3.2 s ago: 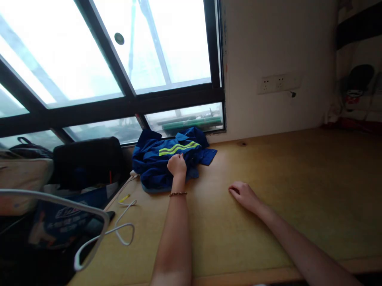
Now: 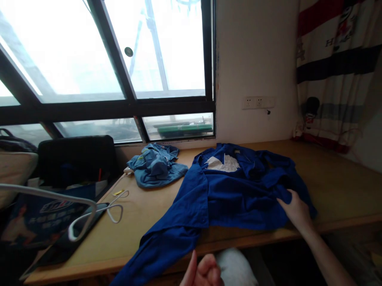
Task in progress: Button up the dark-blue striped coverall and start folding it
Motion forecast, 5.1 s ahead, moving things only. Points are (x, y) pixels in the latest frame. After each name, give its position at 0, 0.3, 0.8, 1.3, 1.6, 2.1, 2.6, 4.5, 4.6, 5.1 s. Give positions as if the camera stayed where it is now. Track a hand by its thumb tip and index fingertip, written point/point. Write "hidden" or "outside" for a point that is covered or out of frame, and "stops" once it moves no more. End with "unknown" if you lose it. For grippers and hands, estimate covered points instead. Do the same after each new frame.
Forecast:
dark-blue coverall jacket with reflective stripes: (239, 191) (240, 198) (243, 210) (243, 208) (241, 212) (251, 216) (252, 219) (231, 215) (231, 215) (234, 214)

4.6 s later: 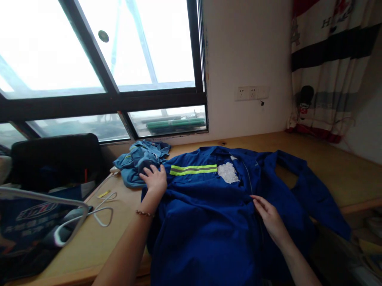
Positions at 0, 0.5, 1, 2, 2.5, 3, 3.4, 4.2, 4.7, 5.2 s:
left hand: (163, 176)/(163, 166) (223, 174)/(217, 167) (210, 178)/(208, 169) (204, 173)/(206, 171) (204, 174)/(207, 170) (205, 172)/(206, 171) (204, 169)/(203, 168) (205, 170)/(205, 169) (205, 169)/(204, 171) (204, 171)/(201, 169)
right hand: (255, 201)/(250, 196) (260, 199)/(267, 190) (209, 185)/(212, 185) (210, 184)/(209, 184) (212, 179)/(208, 179) (215, 168)/(211, 163) (212, 169)/(208, 166) (209, 169)/(207, 169) (208, 175)/(204, 172) (209, 172)/(206, 168)

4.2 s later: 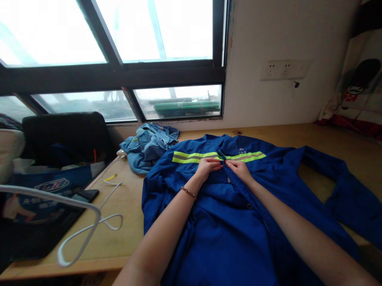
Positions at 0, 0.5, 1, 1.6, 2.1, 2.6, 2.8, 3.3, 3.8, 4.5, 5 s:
dark-blue coverall jacket with reflective stripes: (230, 207) (230, 206) (230, 206) (230, 206) (230, 200) (230, 198) (228, 198) stops
left hand: (222, 163)/(220, 162) (221, 161)/(220, 163) (219, 164)/(216, 161) (222, 163)/(215, 160) (220, 157)/(217, 154) (220, 160)/(221, 156) (219, 168)/(219, 162) (221, 177)/(219, 176) (222, 171)/(219, 169) (222, 169)/(221, 170) (221, 169)/(216, 168)
right hand: (227, 163)/(223, 162) (224, 169)/(219, 164) (226, 166)/(223, 161) (224, 168)/(220, 159) (231, 177)/(230, 174) (230, 170)/(229, 165) (229, 174)/(226, 171) (228, 176)/(224, 175) (230, 167)/(225, 166) (225, 170)/(224, 170) (224, 172)/(223, 169)

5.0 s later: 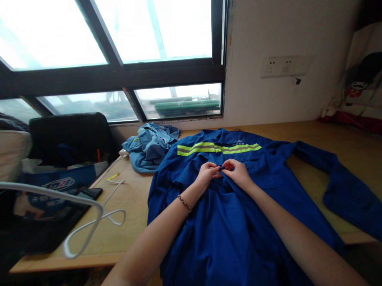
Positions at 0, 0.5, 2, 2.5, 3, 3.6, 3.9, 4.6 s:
left hand: (221, 167)/(216, 166) (223, 167)/(216, 163) (239, 196)/(240, 189) (227, 190)/(230, 190) (230, 196)/(224, 192) (226, 175)/(222, 172) (223, 172)/(223, 168) (225, 175)/(225, 171)

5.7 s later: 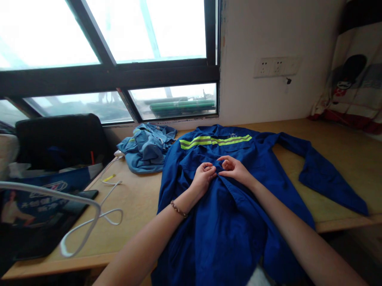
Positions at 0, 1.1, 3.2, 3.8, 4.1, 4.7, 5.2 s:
dark-blue coverall jacket with reflective stripes: (224, 191) (223, 185) (228, 173) stops
left hand: (217, 168)/(211, 165) (217, 172)/(217, 163) (227, 176)/(225, 176) (226, 175)/(224, 175) (228, 176)/(224, 177) (227, 176)/(224, 177) (222, 172)/(219, 173)
right hand: (220, 175)/(218, 161) (227, 162)/(225, 155) (235, 172)/(229, 172) (234, 171)/(230, 175) (232, 176)/(228, 176) (227, 179)/(229, 178) (225, 179)/(228, 175)

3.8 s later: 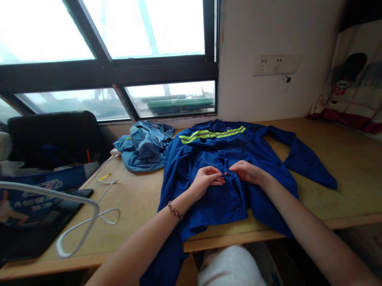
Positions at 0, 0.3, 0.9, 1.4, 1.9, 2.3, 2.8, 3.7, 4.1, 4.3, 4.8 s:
dark-blue coverall jacket with reflective stripes: (226, 173) (225, 173) (225, 173) (225, 172) (225, 171) (224, 170) (224, 170) (223, 170) (222, 170) (223, 169) (225, 164)
left hand: (223, 175)/(221, 174) (225, 175)/(221, 176) (224, 176)/(221, 177) (219, 171)/(216, 172) (218, 171)/(214, 170) (219, 172)/(213, 170) (220, 172)/(216, 168) (220, 174)/(218, 171) (220, 175)/(219, 171) (220, 174)/(220, 170) (217, 174)/(221, 164)
right hand: (231, 171)/(227, 174) (229, 175)/(225, 175) (224, 178)/(226, 177) (222, 178)/(225, 175) (220, 180)/(227, 175) (221, 175)/(224, 172) (225, 175)/(224, 178) (225, 175)/(223, 176) (223, 169)/(222, 173) (227, 163)/(227, 167) (217, 194)/(220, 187)

